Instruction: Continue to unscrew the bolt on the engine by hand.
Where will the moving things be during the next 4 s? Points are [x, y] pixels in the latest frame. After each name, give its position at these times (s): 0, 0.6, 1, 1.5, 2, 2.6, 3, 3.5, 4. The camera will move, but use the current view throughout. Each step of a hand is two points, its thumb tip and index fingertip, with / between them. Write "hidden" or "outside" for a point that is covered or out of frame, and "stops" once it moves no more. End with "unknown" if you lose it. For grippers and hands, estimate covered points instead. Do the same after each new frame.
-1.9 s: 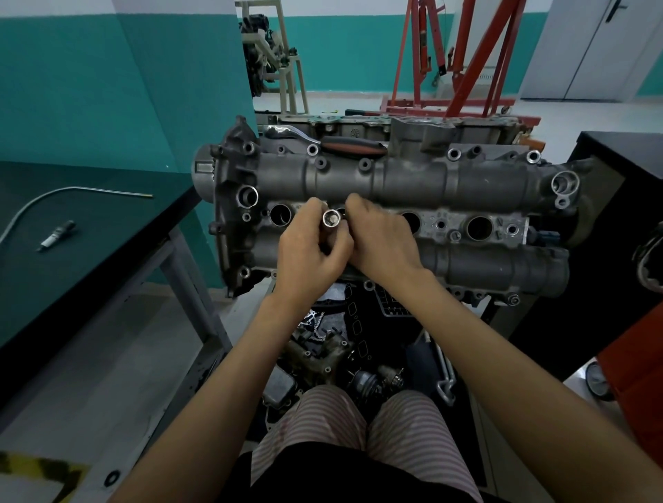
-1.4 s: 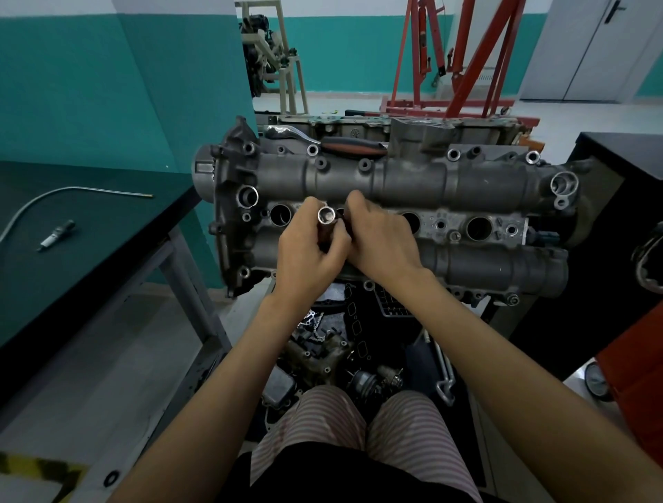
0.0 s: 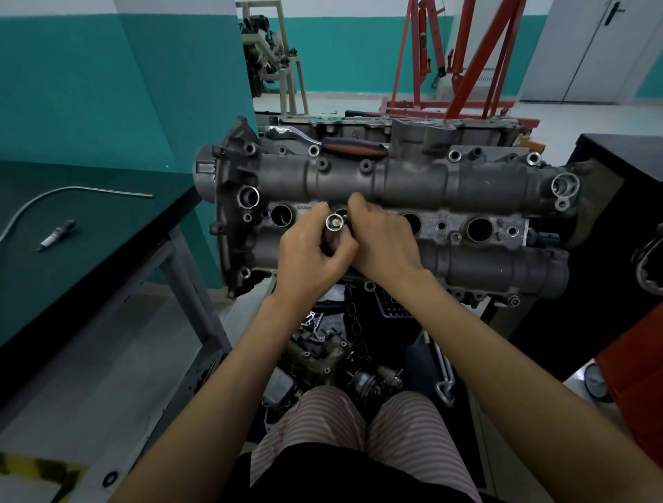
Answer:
left hand: [341, 225]/[327, 238] [334, 226]/[327, 239] [337, 226]/[328, 239] [341, 224]/[327, 236] [344, 218]/[324, 237] [345, 220]/[327, 237] [343, 221]/[329, 232] [346, 222]/[328, 235] [349, 214]/[328, 234]

